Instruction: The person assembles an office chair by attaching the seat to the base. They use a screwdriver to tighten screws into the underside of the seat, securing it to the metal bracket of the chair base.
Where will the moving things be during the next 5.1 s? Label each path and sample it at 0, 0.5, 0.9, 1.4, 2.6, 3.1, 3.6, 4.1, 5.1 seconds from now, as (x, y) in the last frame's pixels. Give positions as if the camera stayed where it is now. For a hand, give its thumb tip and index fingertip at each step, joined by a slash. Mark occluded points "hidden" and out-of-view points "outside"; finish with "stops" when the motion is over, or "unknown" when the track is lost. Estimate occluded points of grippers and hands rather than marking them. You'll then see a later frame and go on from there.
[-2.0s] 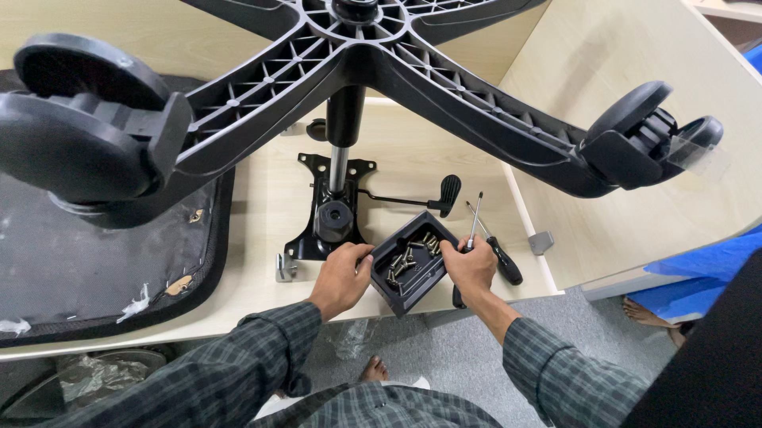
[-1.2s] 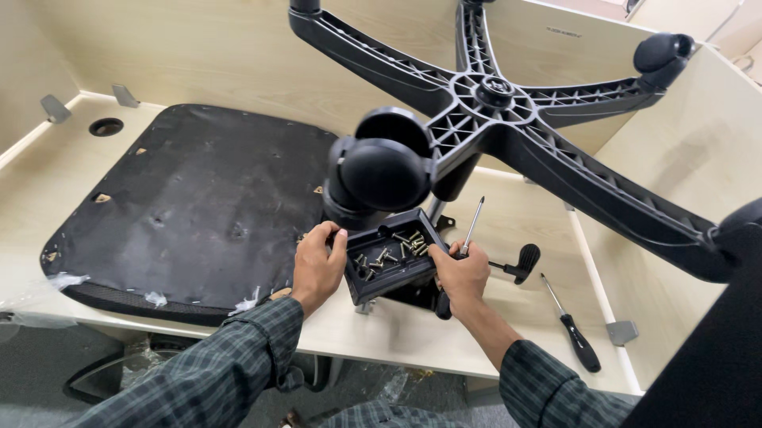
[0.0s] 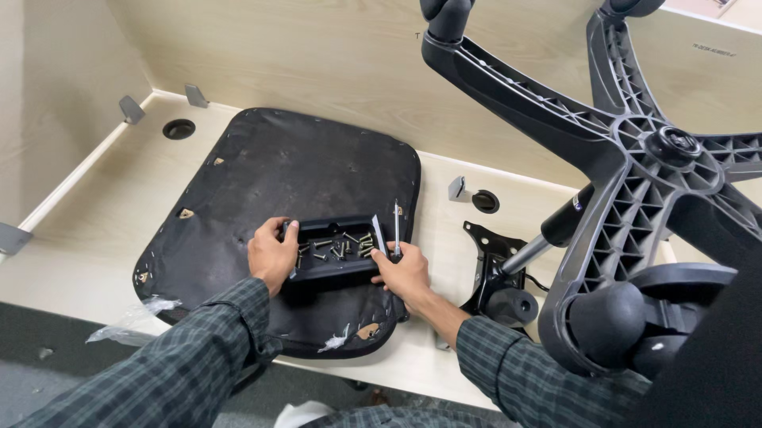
black plastic tray of screws: (335, 248) (322, 225) (283, 192) (279, 196) (293, 183) (296, 182) (262, 167) (194, 136) (135, 146)
black-handled screwdriver: (398, 256) (392, 235) (361, 210) (354, 203) (357, 208) (358, 207) (331, 196) (284, 177) (279, 180)
left hand: (293, 225)/(286, 222) (292, 220)/(276, 219) (269, 207)/(257, 179) (280, 201)/(267, 167) (300, 192)/(292, 172) (300, 202)/(287, 184) (273, 183)/(266, 161) (215, 159)/(203, 145) (136, 161)/(132, 158)
right hand: (374, 251)/(385, 248) (367, 227)/(377, 225) (337, 197)/(358, 189) (324, 197)/(340, 194) (325, 206)/(346, 202) (321, 206)/(344, 201) (298, 193)/(318, 191) (245, 167)/(274, 170) (254, 172)/(266, 176)

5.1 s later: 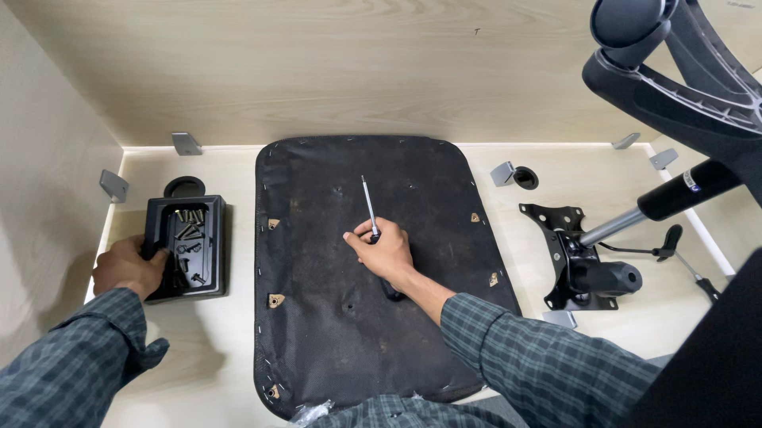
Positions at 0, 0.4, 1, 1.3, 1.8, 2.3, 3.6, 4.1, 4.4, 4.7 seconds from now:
black plastic tray of screws: (187, 247) (208, 265) (218, 261) stops
black-handled screwdriver: (377, 237) (375, 238) (374, 238) (380, 239) (372, 239) (366, 238) (363, 232) (344, 200) (326, 179) (309, 179)
brass screw: hidden hidden hidden (237, 226) (286, 220) (277, 218) stops
left hand: (165, 255)/(153, 251) (189, 276)/(170, 267) (210, 278)/(210, 270) (236, 228)/(228, 228) (288, 222)/(283, 221) (272, 216)/(271, 212) (280, 224)/(272, 216) (283, 220)/(273, 212) stops
right hand: (347, 236)/(357, 236) (349, 241)/(355, 241) (353, 244)/(356, 238) (356, 245)/(359, 235) (362, 258)/(361, 234) (359, 266)/(358, 231) (366, 245)/(363, 224) (336, 203)/(352, 181) (312, 185)/(321, 160) (293, 181)/(305, 144)

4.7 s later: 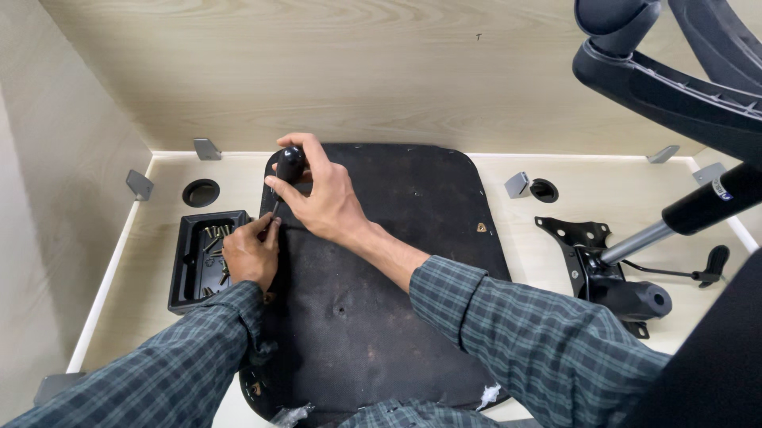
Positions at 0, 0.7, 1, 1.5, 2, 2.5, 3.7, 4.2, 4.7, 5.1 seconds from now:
black-handled screwdriver: (286, 176) (266, 170) (260, 172) (269, 167) (269, 165) (255, 162) (251, 171) (257, 172) (254, 173) (308, 172)
right hand: (269, 179)/(281, 143) (252, 176)/(244, 129) (252, 185)/(233, 134) (252, 167)/(244, 114) (251, 163)/(248, 112) (235, 154)/(231, 103) (233, 187)/(226, 135) (234, 184)/(230, 126) (235, 185)/(244, 158) (290, 172)/(300, 158)

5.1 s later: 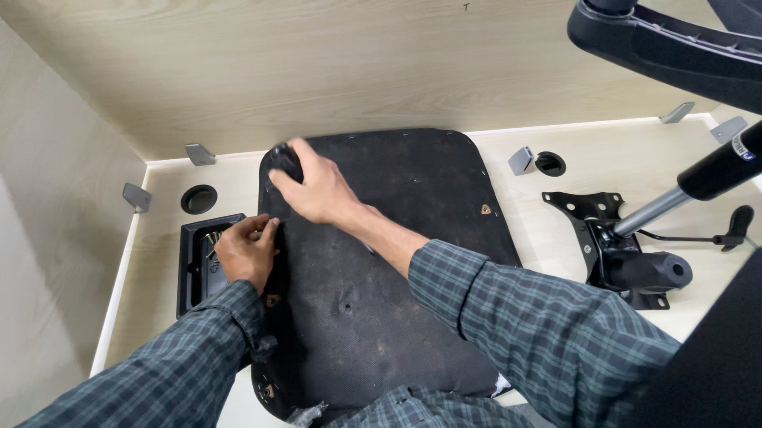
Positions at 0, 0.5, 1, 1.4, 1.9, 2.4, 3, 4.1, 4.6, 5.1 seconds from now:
black-handled screwdriver: (295, 172) (317, 242) (326, 250) (328, 254) (354, 251) (402, 264) (449, 292) (606, 305) (648, 313) (697, 318)
five-legged chair base with gas lift and bracket: (744, 149) (744, 149) (744, 149) (744, 149) (744, 149) (744, 149) (744, 149) (744, 149) outside outside
left hand: (275, 221)/(265, 218) (276, 224)/(267, 222) (271, 231)/(267, 218) (273, 231)/(266, 217) (269, 234)/(243, 206) (315, 242)/(295, 216) (389, 283)/(383, 263) (564, 291)/(542, 258) (656, 228)/(640, 182) (702, 158)/(702, 135)
right hand: (276, 173)/(286, 159) (299, 256)/(301, 234) (298, 257)/(278, 227) (300, 260)/(278, 228) (323, 239)/(315, 221) (369, 226)/(377, 219) (417, 244)/(413, 232) (580, 239)/(576, 247) (636, 211)/(620, 227) (679, 215)/(667, 225)

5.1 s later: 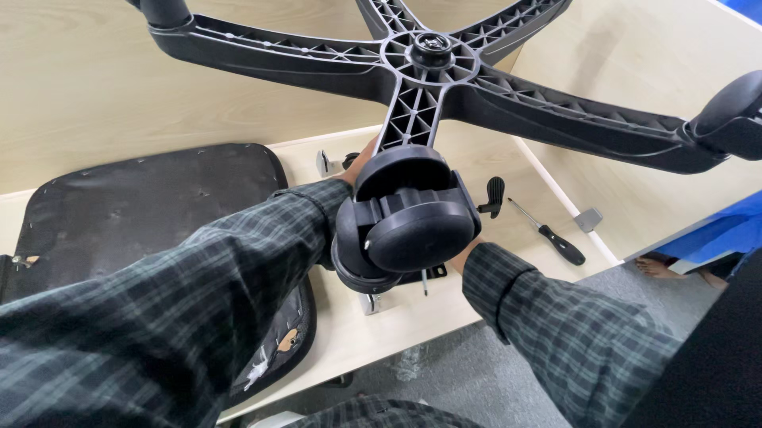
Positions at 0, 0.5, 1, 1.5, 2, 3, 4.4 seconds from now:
black-handled screwdriver: (424, 281) (423, 263) (422, 245) (419, 246) (408, 287) (99, 278) (123, 276)
five-legged chair base with gas lift and bracket: (425, 93) (421, 92) (414, 88) (411, 93) (381, 88) outside outside
left hand: (402, 147)/(410, 129) (396, 155)/(401, 139) (395, 165)/(396, 148) (397, 175)/(396, 155) (336, 181)/(331, 156) (37, 230)/(44, 224) outside
right hand: (396, 196)/(398, 206) (392, 188)/(394, 192) (393, 174)/(395, 174) (383, 181)/(391, 176) (349, 213)/(362, 189) (41, 257)/(42, 229) (59, 269)/(59, 258)

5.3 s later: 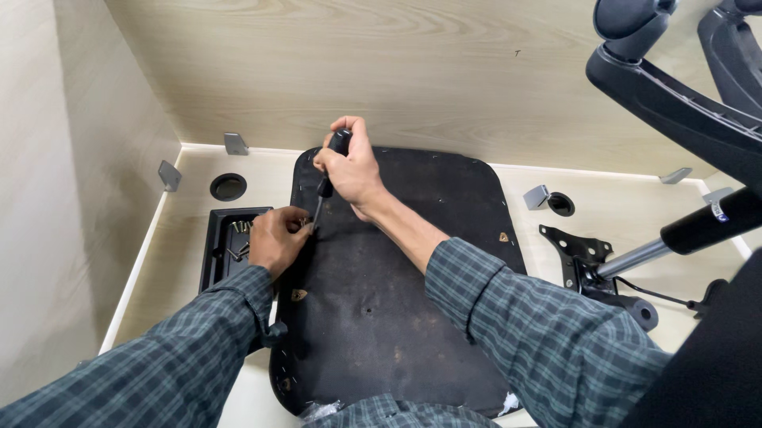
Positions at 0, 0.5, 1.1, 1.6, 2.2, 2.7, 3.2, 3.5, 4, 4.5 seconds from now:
black-handled screwdriver: (330, 172) (317, 163) (308, 166) (312, 164) (298, 173) (296, 171) (301, 174) (307, 176) (310, 174) (314, 172)
right hand: (321, 154)/(331, 128) (310, 154)/(321, 127) (279, 159)/(297, 134) (296, 163)/(303, 115) (280, 163)/(287, 134) (277, 171)/(276, 143) (298, 173)/(280, 136) (288, 173)/(283, 132) (286, 171)/(286, 136) (298, 162)/(299, 120)

